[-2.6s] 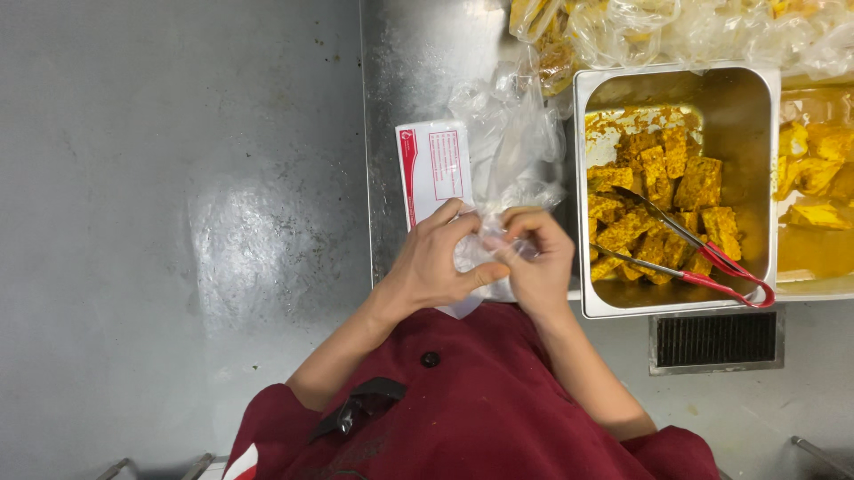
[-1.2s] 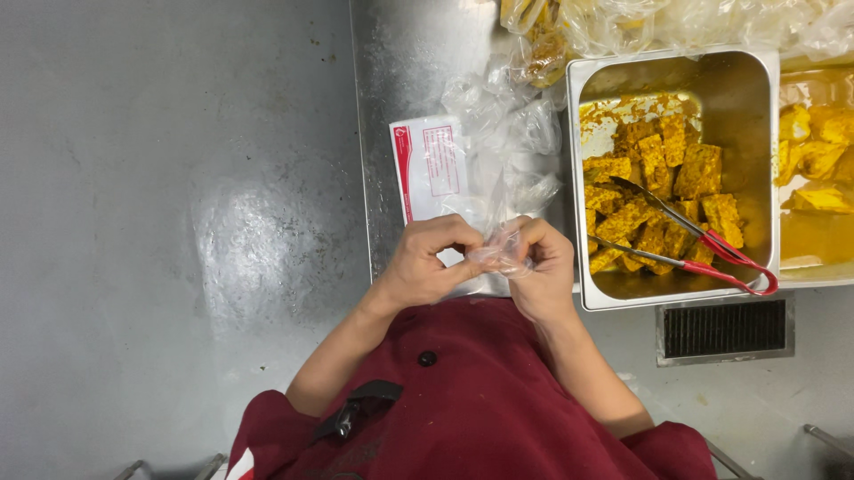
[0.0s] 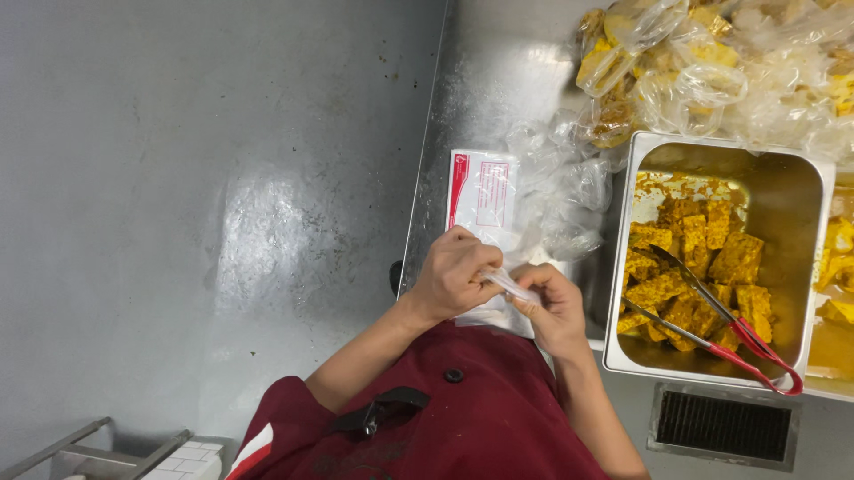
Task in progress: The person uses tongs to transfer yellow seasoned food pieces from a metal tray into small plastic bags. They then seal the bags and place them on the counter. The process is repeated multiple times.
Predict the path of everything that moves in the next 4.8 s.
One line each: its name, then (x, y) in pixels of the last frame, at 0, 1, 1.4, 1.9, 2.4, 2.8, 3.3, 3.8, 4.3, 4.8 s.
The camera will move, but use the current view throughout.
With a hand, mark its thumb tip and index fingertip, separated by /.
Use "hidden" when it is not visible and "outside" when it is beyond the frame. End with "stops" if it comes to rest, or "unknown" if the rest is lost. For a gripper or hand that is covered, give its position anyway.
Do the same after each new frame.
small clear plastic bag: (508, 284) (522, 265) (487, 261) (542, 180) (549, 141) stops
small clear plastic bag: hidden hidden hidden (470, 271) (477, 270) (475, 259) (475, 262) (512, 291) (478, 264) (499, 253)
left hand: (510, 278)/(497, 260) (505, 273)/(517, 250) (482, 251)/(483, 241) (510, 183)/(524, 166) (507, 163)/(511, 135) (471, 224)/(464, 202) (431, 201)/(424, 171) (440, 245)/(450, 209) (476, 252)/(456, 236) (478, 256)/(477, 248)
right hand: (517, 299)/(523, 290) (529, 266)/(539, 250) (493, 276)/(482, 265) (536, 267)/(532, 253) (495, 280)/(504, 243) (496, 266)/(499, 258) (516, 281)/(519, 255) (556, 280)/(549, 267) (485, 276)/(491, 252) (520, 261)/(529, 258)

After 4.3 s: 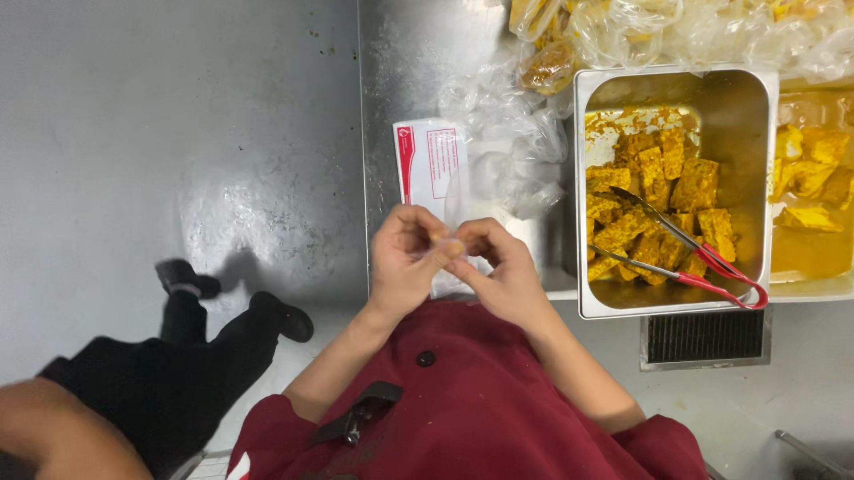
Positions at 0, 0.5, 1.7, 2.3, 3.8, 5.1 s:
small clear plastic bag: (451, 251) (472, 237) (481, 242) (478, 254) (536, 103) (536, 103)
small clear plastic bag: hidden hidden hidden hidden (456, 259) (513, 225)
left hand: (447, 239)/(424, 224) (450, 243)/(446, 236) (444, 284)/(448, 249) (454, 260)/(461, 236) (472, 232)/(467, 170) (453, 248)/(436, 195)
right hand: (461, 262)/(465, 235) (495, 241)/(504, 237) (469, 227)/(486, 211) (473, 245)/(472, 235) (477, 262)/(470, 241) (521, 230)/(552, 205)

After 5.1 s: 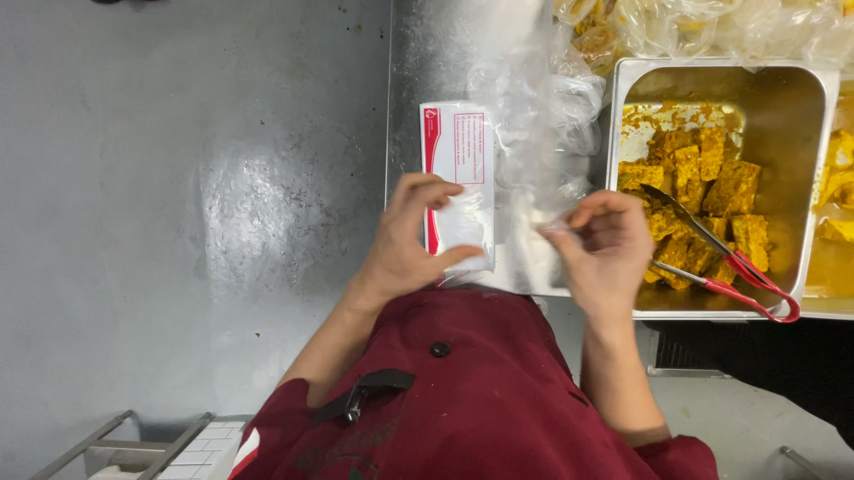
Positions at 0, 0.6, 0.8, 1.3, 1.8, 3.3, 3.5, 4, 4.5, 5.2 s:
small clear plastic bag: (531, 227) (468, 238) (489, 241) (467, 237) (472, 255) (484, 65) (508, 75) (523, 40) stops
small clear plastic bag: hidden hidden hidden hidden hidden hidden (451, 254) (484, 239) (487, 244) (472, 243)
left hand: (469, 248)/(455, 193) (452, 221)/(451, 205) (470, 277)/(471, 258) (463, 239)/(435, 180) (459, 239)/(458, 210) (465, 76)/(465, 51) (491, 100)/(484, 67) (495, 161)/(500, 85) (463, 244)/(474, 216) (459, 242)/(467, 215)
right hand: (539, 233)/(573, 208) (473, 252)/(489, 219) (496, 222)/(514, 204) (472, 243)/(485, 244) (477, 266)/(478, 252) (457, 259)/(452, 235) (457, 257)/(454, 246) (542, 212)/(536, 207) (547, 231)/(542, 225) (478, 250)/(495, 248)

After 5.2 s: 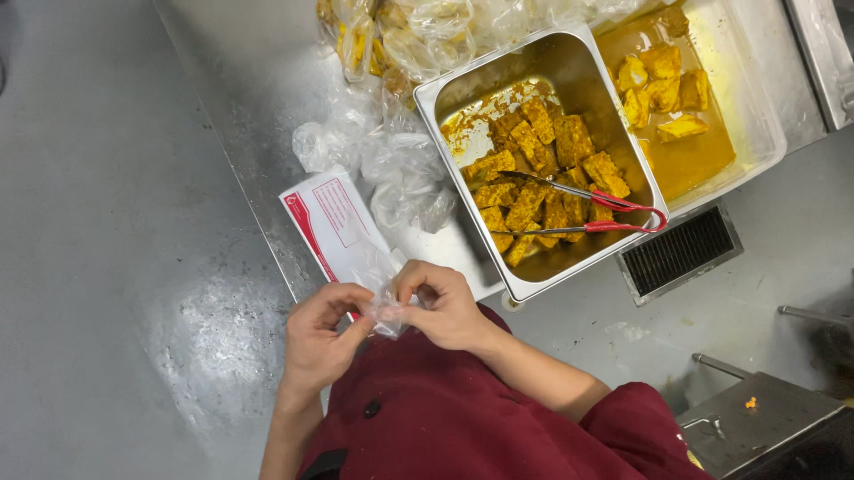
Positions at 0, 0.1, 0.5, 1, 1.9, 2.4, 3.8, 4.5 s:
small clear plastic bag: (386, 309) (387, 312) (398, 271) (392, 295) (391, 260) (406, 263) (387, 282) (396, 296)
left hand: (377, 315)/(367, 291) (376, 316)/(361, 291) (381, 283)/(354, 255) (390, 300)/(365, 281) (377, 263)/(358, 255) (406, 299)/(387, 253) (394, 269)/(396, 255) (385, 290)/(392, 267)
right hand: (391, 313)/(406, 302) (397, 318)/(413, 304) (411, 270)/(427, 257) (408, 300)/(401, 290) (401, 260)/(401, 240) (412, 254)/(415, 234) (394, 295)/(383, 281) (422, 298)/(417, 299)

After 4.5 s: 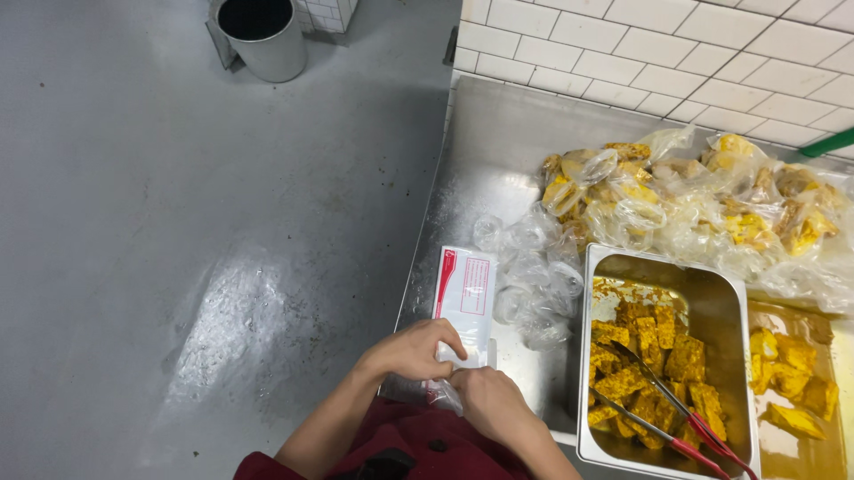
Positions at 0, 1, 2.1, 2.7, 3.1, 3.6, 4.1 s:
small clear plastic bag: (450, 380) (476, 337) (479, 350) (447, 361) (427, 371) (425, 377) (477, 385)
left hand: (448, 368)/(461, 355) (467, 333)/(480, 317) (468, 346)/(483, 327) (443, 346)/(454, 342) (424, 368)/(439, 359) (413, 403)/(442, 319) (472, 396)/(506, 342)
right hand: (468, 396)/(462, 395) (500, 361)/(507, 332) (481, 357)/(497, 335) (466, 380)/(453, 372) (444, 390)/(435, 384) (441, 382)/(440, 377) (483, 383)/(481, 378)

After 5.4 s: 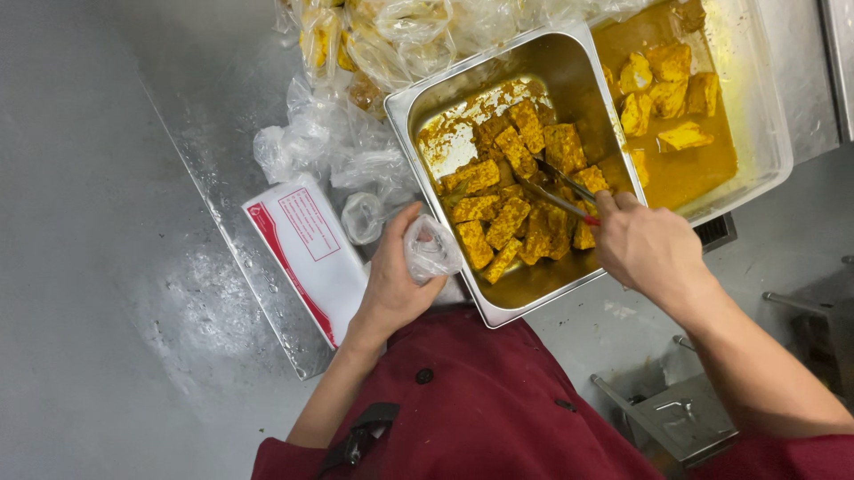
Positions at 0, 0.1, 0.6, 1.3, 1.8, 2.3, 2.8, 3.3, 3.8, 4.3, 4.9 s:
metal tongs with red handles: (571, 196) (573, 202) (672, 251) (530, 277) (587, 180) (527, 156) (553, 166) (597, 183) (606, 200) (646, 181) (674, 190)
small clear plastic bag: (280, 151) (280, 151) (280, 151) (280, 151) (280, 151) (280, 151) (269, 158) (268, 177) (337, 261) (358, 260) (421, 251)
small clear plastic bag: (431, 249) (429, 249) (424, 213) (437, 250) (137, 73) (195, 94) stops
yellow seasoned food piece: (516, 152) (516, 156) (541, 187) (446, 251) (139, 64) (194, 86) stops
yellow seasoned food piece: (471, 177) (471, 177) (471, 177) (471, 177) (471, 177) (471, 177) (480, 161) (505, 150) (514, 156) (541, 144) (534, 169)
left hand: (446, 269)/(411, 206) (442, 263)/(410, 204) (431, 237)/(416, 170) (454, 275)/(453, 192) (199, 93)/(107, 37) (263, 144)/(265, 65) (294, 182)/(274, 134) (304, 190)/(256, 143) (360, 276)/(328, 216) (392, 274)/(358, 231) (430, 272)/(435, 207)
right hand: (603, 229)/(610, 206) (608, 229)/(618, 209) (716, 291)/(706, 245) (596, 296)/(579, 240) (641, 197)/(622, 150) (587, 163)/(567, 136) (606, 175)/(594, 144) (639, 193)/(633, 160) (657, 217)/(652, 183) (710, 198)/(705, 165) (731, 219)/(721, 180)

